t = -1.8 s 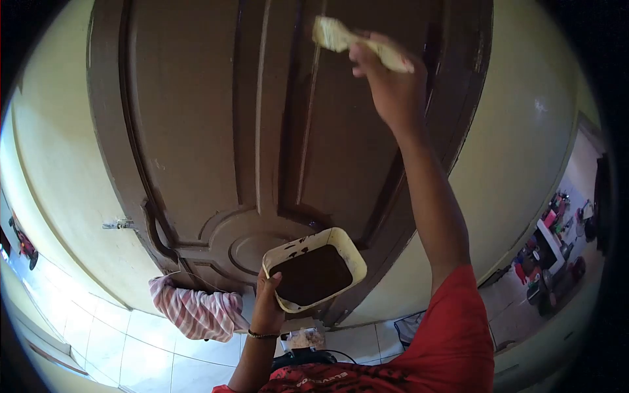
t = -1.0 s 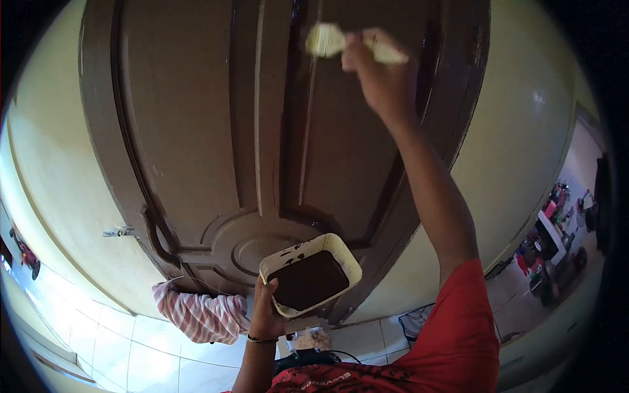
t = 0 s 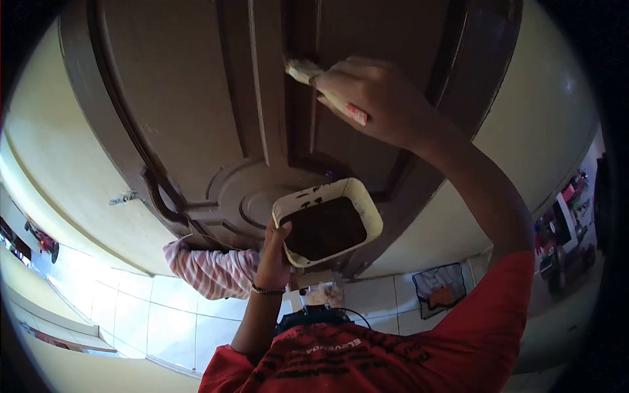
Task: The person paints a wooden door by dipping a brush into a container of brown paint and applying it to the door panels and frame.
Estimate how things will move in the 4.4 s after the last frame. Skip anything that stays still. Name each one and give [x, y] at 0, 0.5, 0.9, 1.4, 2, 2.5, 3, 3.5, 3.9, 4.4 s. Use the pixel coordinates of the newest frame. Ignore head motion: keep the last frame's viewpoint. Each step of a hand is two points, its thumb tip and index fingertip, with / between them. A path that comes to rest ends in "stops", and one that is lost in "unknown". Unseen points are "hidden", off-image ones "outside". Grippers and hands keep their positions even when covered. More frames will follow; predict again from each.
wooden paintbrush: [323, 86] outside [321, 14] [303, 65] [312, 35] [316, 158] [313, 152] [310, 147] [314, 77] [317, 9]
cream plastic paint container: [326, 222] [323, 225] [312, 223] [303, 230] [300, 233] [308, 241] [305, 239] [303, 237] [305, 241] [296, 240]
left hand: [283, 224]/[291, 211] [285, 227]/[290, 209] [275, 224]/[282, 205] [266, 224]/[280, 209] [265, 231]/[274, 216] [273, 241]/[281, 226] [269, 238]/[278, 223] [268, 237]/[277, 223] [269, 240]/[279, 225] [260, 242]/[271, 227]
right hand: [323, 98]/[320, 78] outside outside [297, 74]/[305, 68] [313, 44]/[310, 27] [323, 175]/[314, 160] unknown

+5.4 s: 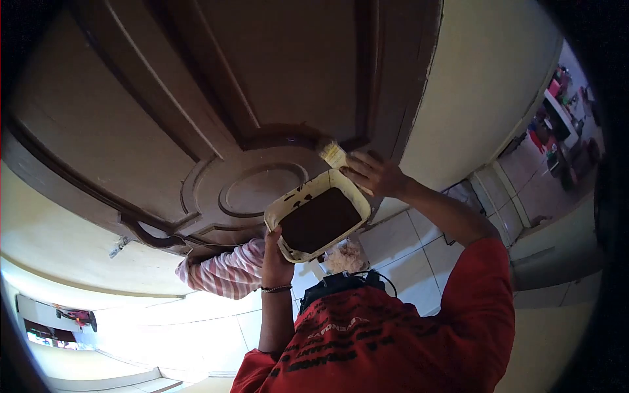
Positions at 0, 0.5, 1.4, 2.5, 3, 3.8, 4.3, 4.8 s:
wooden paintbrush: [343, 164] [351, 168] [321, 155] [282, 115] [297, 151] [304, 158] [281, 133] [261, 61]
cream plastic paint container: [317, 215] [323, 217] [292, 229] [294, 227] [301, 226] stops
left hand: [274, 229]/[289, 216] [281, 233]/[296, 220] [260, 251]/[265, 236] [257, 244]/[265, 227] [266, 243]/[272, 227] stops
right hand: [356, 181]/[343, 168] [361, 187]/[353, 172] [322, 165]/[324, 155] [285, 126]/[276, 108] [306, 161]/[293, 147] [311, 171]/[298, 155] [291, 144]/[277, 129] [264, 73]/[249, 52]

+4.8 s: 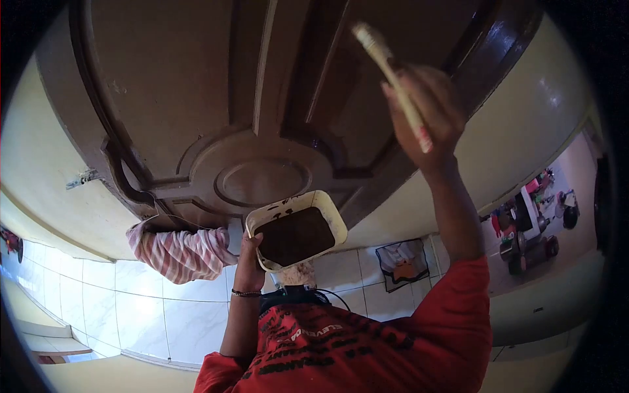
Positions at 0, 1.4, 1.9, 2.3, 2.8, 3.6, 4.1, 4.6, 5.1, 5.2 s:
wooden paintbrush: [389, 79] [429, 47] [389, 90] [386, 87] [424, 93] [335, 224] [353, 205] [382, 162] [431, 46] [411, 57]
cream plastic paint container: [296, 230] [315, 231] [310, 231] [311, 231] [310, 231] [310, 240] [312, 225] [323, 200] stops
left hand: [258, 236]/[263, 222] [276, 228]/[283, 215] [267, 228]/[280, 219] [269, 227]/[280, 219] [267, 230]/[278, 221] [281, 239]/[277, 222] [278, 226]/[282, 213] [285, 204]/[287, 188] stops
right hand: [380, 88]/[391, 67] [419, 43]/[431, 23] [386, 103]/[380, 75] [387, 103]/[389, 84] [413, 102]/[422, 79] [334, 228]/[332, 218] [355, 206]/[352, 200] [401, 162]/[391, 160] [427, 54]/[442, 40] [412, 65]/[423, 51]

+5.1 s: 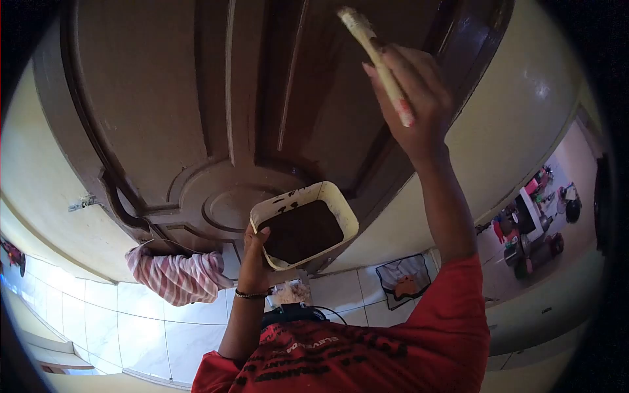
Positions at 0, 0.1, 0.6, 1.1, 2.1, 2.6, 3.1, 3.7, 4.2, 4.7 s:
wooden paintbrush: [376, 59] [359, 74] [380, 48] [361, 61] [316, 135] [320, 163] [320, 146] [322, 112] [323, 229] [333, 229]
cream plastic paint container: [304, 225] [302, 225] [305, 231] [303, 233] [297, 236] [298, 239] [302, 241] [303, 242] [296, 242] [305, 240]
left hand: [263, 229]/[268, 214] [262, 229]/[268, 214] [266, 233]/[272, 216] [264, 236]/[271, 218] [263, 239]/[267, 221] [264, 241]/[268, 224] [264, 243]/[269, 228] [265, 242]/[272, 228] [264, 243]/[266, 227] [269, 239]/[272, 225]
right hand: [376, 67]/[385, 49] [363, 82]/[369, 65] [372, 57]/[382, 39] [352, 75]/[355, 55] [325, 146]/[316, 117] [327, 176]/[323, 159] [327, 163]/[319, 139] [325, 134]/[321, 102] [326, 240]/[317, 226] [333, 236]/[330, 223]

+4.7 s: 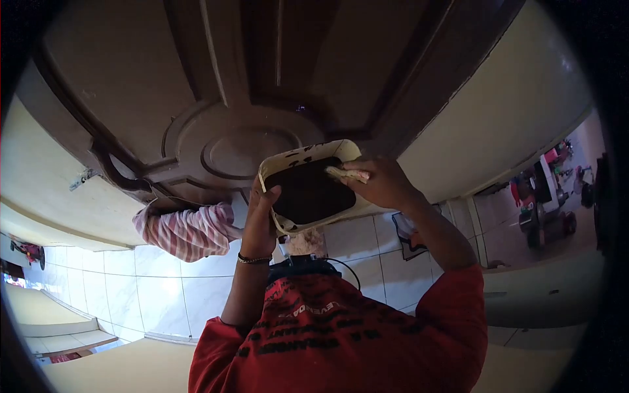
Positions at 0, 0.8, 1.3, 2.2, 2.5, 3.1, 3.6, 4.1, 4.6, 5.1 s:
wooden paintbrush: [345, 174] [394, 42] [418, 21] [345, 81] [385, 58] [385, 113] [354, 177] [391, 136] [397, 103] [440, 53]
cream plastic paint container: [313, 187] [321, 170] [321, 175] [316, 180] [318, 181] [322, 179] [321, 180] [331, 169] [331, 171] [334, 174]
left hand: [271, 186]/[276, 170] [274, 174]/[281, 160] [274, 176]/[283, 163] [268, 183]/[281, 172] [269, 183]/[283, 172] [276, 183]/[288, 171] [281, 180]/[289, 166] [285, 173]/[293, 161] [283, 171]/[295, 161] [286, 174]/[299, 165]
right hand: [345, 182]/[342, 167] [389, 57]/[401, 37] [408, 31]/[420, 13] [352, 103]/[346, 80] [382, 72]/[386, 49] [381, 128]/[385, 107] [360, 186]/[348, 174] [390, 147]/[391, 126] [400, 114]/[405, 98] [431, 65]/[444, 49]

